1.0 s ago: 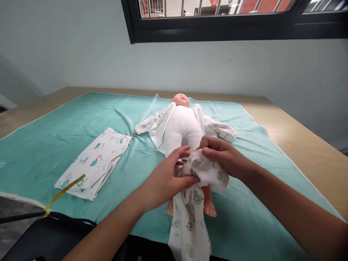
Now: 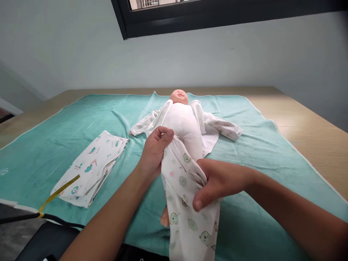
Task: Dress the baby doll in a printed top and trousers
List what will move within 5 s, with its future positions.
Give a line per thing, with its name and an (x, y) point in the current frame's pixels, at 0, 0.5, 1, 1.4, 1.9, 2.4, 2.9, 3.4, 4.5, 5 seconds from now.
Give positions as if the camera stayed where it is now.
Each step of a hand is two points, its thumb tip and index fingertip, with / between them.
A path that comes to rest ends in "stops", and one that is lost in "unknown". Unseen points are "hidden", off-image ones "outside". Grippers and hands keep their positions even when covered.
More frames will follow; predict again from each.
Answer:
white printed baby trousers: (188, 192) (187, 190) (183, 181) (182, 177) (180, 179) (188, 173) (183, 169) (183, 172) (183, 196) (178, 220)
left hand: (177, 131)/(171, 137) (191, 177)/(190, 164) (185, 165)/(182, 160) (182, 158)/(185, 149) (177, 146)/(178, 150) (184, 160)/(187, 155) (180, 150)/(188, 146) (178, 142)/(187, 144) (183, 207)/(179, 201) (166, 230)/(167, 205)
right hand: (196, 209)/(185, 198) (184, 162)/(180, 159) (183, 167)/(177, 161) (188, 158)/(179, 151) (185, 193)/(177, 179) (187, 156)/(179, 150) (188, 163)/(178, 150) (190, 168)/(180, 168) (188, 206)/(183, 199) (184, 210)/(178, 213)

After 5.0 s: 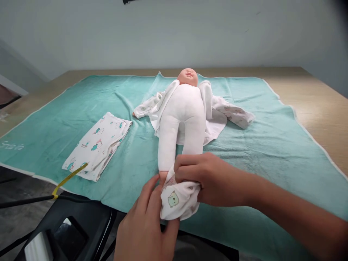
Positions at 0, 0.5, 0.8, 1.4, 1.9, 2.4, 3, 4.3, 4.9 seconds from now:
white printed baby trousers: (179, 197) (179, 205) (180, 206) (177, 201) (170, 189) (171, 182) (171, 183) (167, 162) (177, 150)
left hand: (167, 205)/(169, 184) (165, 207)/(167, 190) (174, 206)/(172, 197) (173, 200)/(168, 179) (161, 185)/(149, 177) (163, 177)/(155, 171) (157, 183)/(151, 167) (161, 169)/(159, 147) (165, 146)/(165, 137)
right hand: (186, 189)/(180, 191) (191, 196)/(185, 199) (191, 203)/(188, 203) (180, 199)/(182, 192) (176, 189)/(182, 182) (177, 179)/(179, 181) (175, 176)/(184, 179) (187, 172)/(174, 160) (186, 149)/(188, 148)

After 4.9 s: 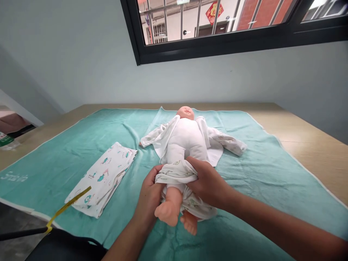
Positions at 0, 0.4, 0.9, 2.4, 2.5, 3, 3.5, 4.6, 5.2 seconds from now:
white printed baby trousers: (181, 180) (178, 186) (182, 183) (197, 196) (198, 197) (198, 196) (191, 189) (190, 176) (189, 168)
left hand: (170, 177)/(169, 167) (175, 183)/(168, 162) (171, 178)/(172, 168) (176, 186)/(175, 187) (175, 191)/(175, 190) (178, 195)/(170, 193) (170, 162)/(166, 164) (175, 142)/(171, 139) (175, 130)/(171, 134)
right hand: (189, 179)/(191, 178) (192, 193)/(178, 179) (190, 180)/(180, 176) (207, 176)/(211, 175) (209, 186)/(209, 185) (208, 180)/(208, 183) (203, 177)/(212, 175) (203, 142)/(202, 141) (201, 131)/(203, 137)

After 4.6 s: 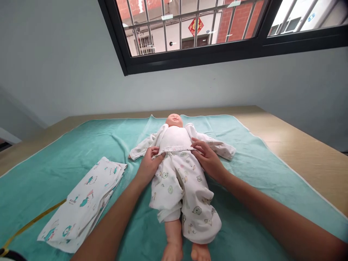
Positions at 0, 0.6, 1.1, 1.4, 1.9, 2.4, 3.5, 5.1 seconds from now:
white printed baby trousers: (182, 188) (181, 178) (180, 184) (181, 182) (183, 172) (184, 176) (185, 176) (176, 179)
baby doll in a white top: (176, 150) (176, 150) (176, 150) (177, 146) (177, 142) (177, 144) (179, 142) (174, 144)
left hand: (165, 152)/(161, 149) (164, 139)/(160, 144) unknown
right hand: (192, 150)/(192, 149) (190, 138)/(193, 145) (193, 149)/(194, 155) (197, 158)/(194, 157) (195, 149)/(196, 147) (197, 148)/(204, 149) (192, 154)/(187, 144) (188, 150)/(196, 150)

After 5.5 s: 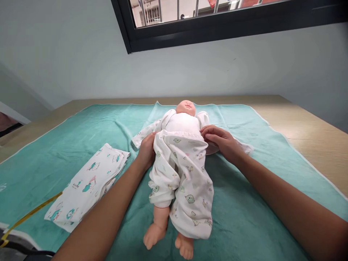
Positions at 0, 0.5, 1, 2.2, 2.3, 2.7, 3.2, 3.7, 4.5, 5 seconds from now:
white printed baby trousers: (182, 176) (182, 178) (181, 173) (181, 169) (181, 170) (179, 173) (181, 170) (179, 165) (175, 171) (180, 167)
left hand: (161, 134)/(162, 139) (166, 137)/(161, 138) (166, 125)/(164, 127) (166, 124)/(166, 126) (167, 126)/(167, 127) (168, 153)/(157, 156) (150, 207)/(160, 199) (146, 206)/(153, 200) (118, 217)/(128, 214) (177, 237)/(190, 232)
right hand: (204, 137)/(203, 137) (197, 136)/(206, 139) (197, 125)/(206, 130) (204, 131)/(207, 130) (202, 131)/(204, 130) (186, 144)/(202, 149) (175, 185)/(189, 187) (177, 210)/(178, 209) (188, 257)/(186, 240) (207, 225)/(210, 237)

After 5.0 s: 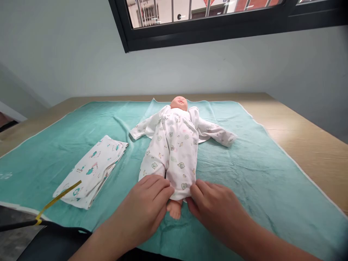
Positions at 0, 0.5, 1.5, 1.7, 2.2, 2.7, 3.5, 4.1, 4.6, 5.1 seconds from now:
white printed baby trousers: (172, 151) (174, 156) (175, 158) (178, 159) (176, 164) (178, 161) (175, 155) (175, 157) (175, 160) (175, 163)
left hand: (167, 200)/(178, 195) (197, 215)/(196, 206) (160, 176)/(158, 187) (158, 178)/(156, 189) (152, 151)/(151, 157) (168, 118)/(167, 120) (168, 113)/(166, 116) (168, 111)/(163, 118) (160, 124)/(163, 123) (157, 135)/(159, 135)
right hand: (193, 195)/(194, 203) (215, 215)/(220, 229) (192, 144)/(203, 152) (201, 147)/(212, 153) (198, 125)/(197, 127) (178, 120)/(185, 121) (182, 113)/(188, 116) (185, 112)/(193, 118) (194, 131)/(194, 132) (193, 136)/(191, 136)

